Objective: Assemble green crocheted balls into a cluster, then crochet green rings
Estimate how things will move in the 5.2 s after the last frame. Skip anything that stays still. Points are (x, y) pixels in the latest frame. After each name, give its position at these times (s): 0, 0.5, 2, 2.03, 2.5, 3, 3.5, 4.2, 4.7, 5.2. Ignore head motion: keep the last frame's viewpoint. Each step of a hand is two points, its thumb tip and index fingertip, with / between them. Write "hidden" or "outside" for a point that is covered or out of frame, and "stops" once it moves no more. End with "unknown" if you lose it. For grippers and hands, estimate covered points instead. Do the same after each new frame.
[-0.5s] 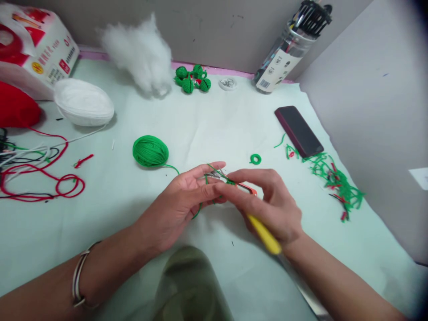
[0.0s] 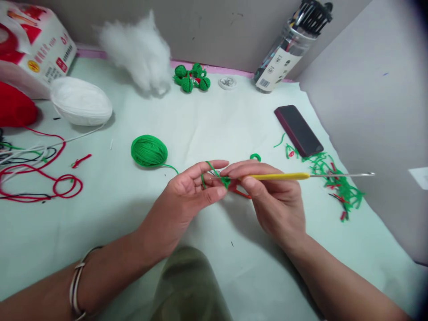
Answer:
yellow-handled crochet hook: (280, 177) (296, 187) (287, 164) (287, 163) (300, 166) (249, 246) (301, 171) (286, 200) (293, 171) (303, 168)
left hand: (228, 185)/(228, 162) (221, 176)/(221, 161) (228, 185)/(213, 150) (228, 185)/(213, 151) (224, 188)/(212, 151) (226, 182)/(215, 154) (222, 179)/(216, 153) (228, 186)/(221, 158) (222, 182)/(218, 156) (223, 180)/(225, 159)
right hand: (246, 178)/(234, 178) (251, 183)/(240, 177) (257, 170)/(243, 177) (258, 168)/(244, 176) (264, 173)/(247, 178) (230, 200)/(214, 202) (265, 174)/(246, 178) (240, 193)/(228, 186) (257, 178)/(239, 179) (269, 168)/(257, 174)

